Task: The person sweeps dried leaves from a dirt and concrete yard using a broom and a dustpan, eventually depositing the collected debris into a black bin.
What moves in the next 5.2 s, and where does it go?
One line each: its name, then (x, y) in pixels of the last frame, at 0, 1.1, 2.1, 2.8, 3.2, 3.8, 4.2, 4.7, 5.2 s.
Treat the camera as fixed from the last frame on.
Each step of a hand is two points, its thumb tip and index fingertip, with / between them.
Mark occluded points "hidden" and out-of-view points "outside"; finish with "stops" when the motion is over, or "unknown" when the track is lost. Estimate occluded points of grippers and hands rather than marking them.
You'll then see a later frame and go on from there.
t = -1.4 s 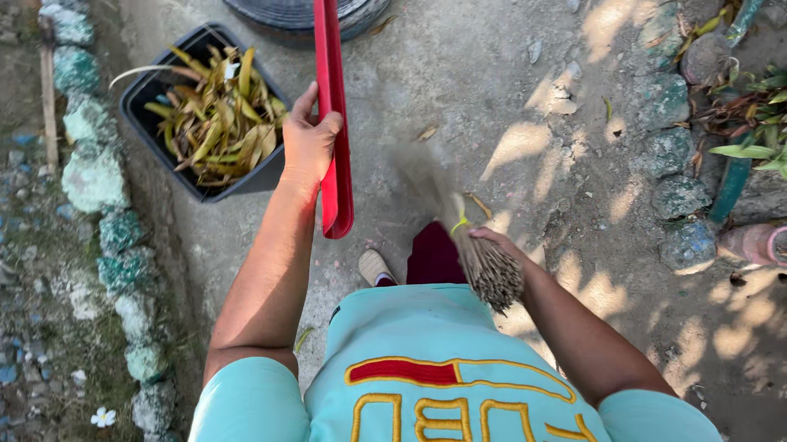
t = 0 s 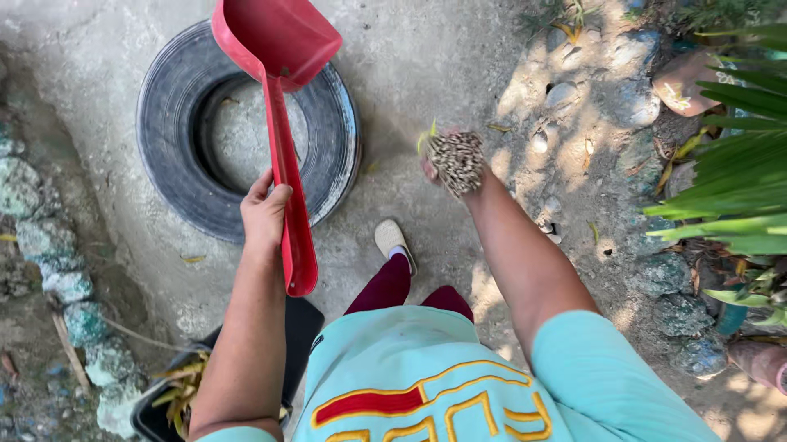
red long-handled dustpan: (277, 98) outside outside outside outside outside outside outside outside
stick broom with yellow tie: (445, 157) (614, 50) outside outside outside outside outside outside outside
left hand: (288, 188)/(279, 166) outside outside outside outside outside outside outside outside
right hand: (443, 131)/(433, 141) (620, 73)/(592, 93) outside outside outside outside outside outside outside

